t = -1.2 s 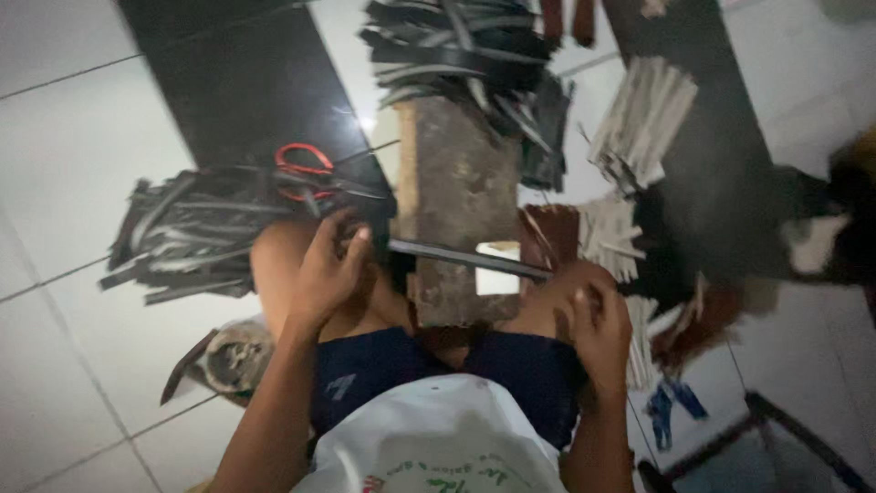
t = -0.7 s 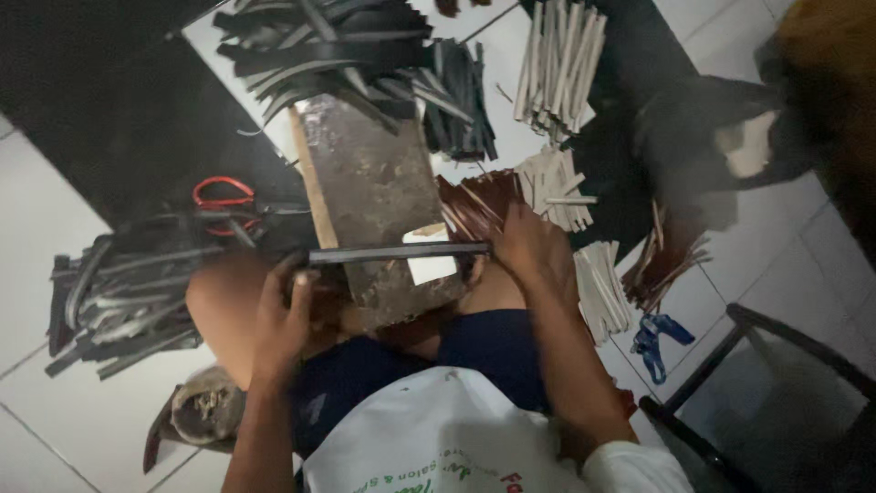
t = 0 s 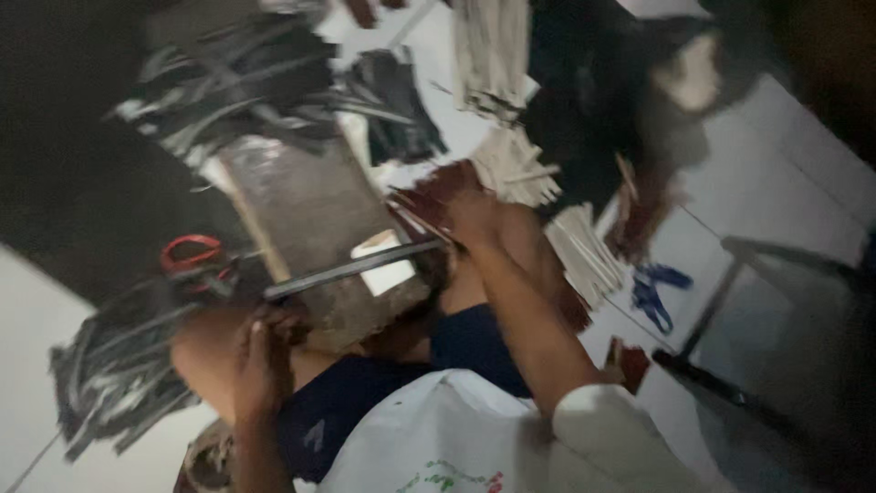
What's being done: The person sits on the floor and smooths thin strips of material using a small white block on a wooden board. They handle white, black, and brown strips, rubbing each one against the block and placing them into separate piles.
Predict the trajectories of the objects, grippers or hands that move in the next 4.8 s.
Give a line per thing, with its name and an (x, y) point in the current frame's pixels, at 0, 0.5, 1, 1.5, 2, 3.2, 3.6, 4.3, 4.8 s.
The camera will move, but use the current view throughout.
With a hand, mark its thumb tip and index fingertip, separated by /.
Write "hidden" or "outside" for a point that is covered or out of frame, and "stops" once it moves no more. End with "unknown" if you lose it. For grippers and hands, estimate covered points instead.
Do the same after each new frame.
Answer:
bundle of brown strips: (641, 210) (654, 186) (640, 185) (723, 199) (294, 142) (256, 180) stops
single brown strip: hidden hidden hidden hidden hidden hidden (288, 94) (415, 247) (357, 266)
left hand: (260, 326)/(274, 310) (249, 322)/(256, 305) (278, 326)/(279, 316) (282, 317)/(289, 304) (275, 312)/(281, 300) (311, 288)/(302, 271) (313, 282)/(300, 264) (316, 278)/(297, 256) (308, 279)/(301, 261)
right hand: (441, 215)/(463, 195) (609, 181)/(679, 156) (617, 214)/(670, 212) (687, 179)/(712, 174) (370, 182)/(355, 118) (305, 206)/(296, 197) (310, 118)/(314, 112) (407, 253)/(400, 245) (362, 266)/(361, 259)

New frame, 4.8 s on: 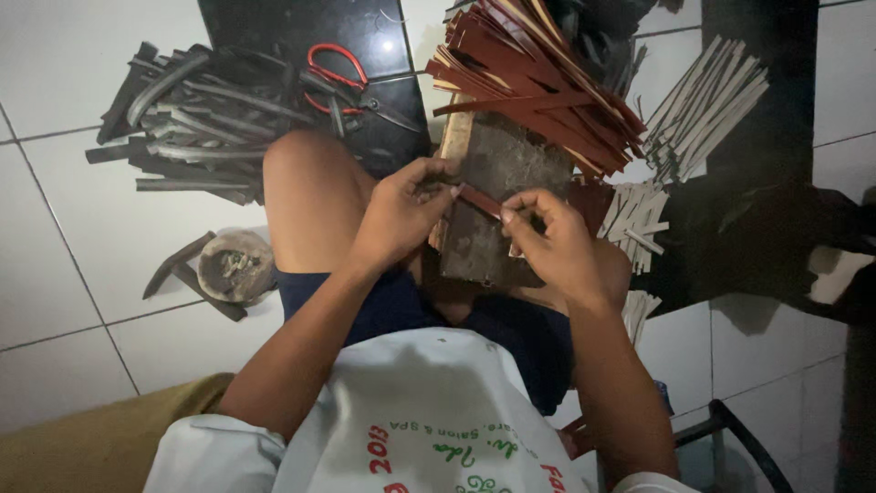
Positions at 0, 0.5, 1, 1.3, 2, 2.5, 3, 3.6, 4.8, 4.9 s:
single brown strip: (501, 212) (498, 212) (495, 211) (496, 210) (495, 214) (498, 216) (491, 198) (496, 208) (468, 186) (469, 187)
left hand: (454, 189)/(457, 168) (461, 188)/(459, 171) (463, 188)/(457, 169) (463, 188)/(457, 170) (463, 201)/(477, 187) (471, 236)/(482, 197) (463, 225)/(481, 192) (462, 224)/(482, 189) (468, 229)/(484, 192) (468, 231)/(485, 194)
right hand: (505, 216)/(504, 207) (503, 215)/(504, 211) (500, 214)/(502, 214) (499, 215)/(503, 214) (505, 217)/(513, 213) (504, 216)/(515, 208) (488, 198)/(506, 192) (521, 221)/(529, 219) (508, 215)/(520, 208) (524, 225)/(530, 220)

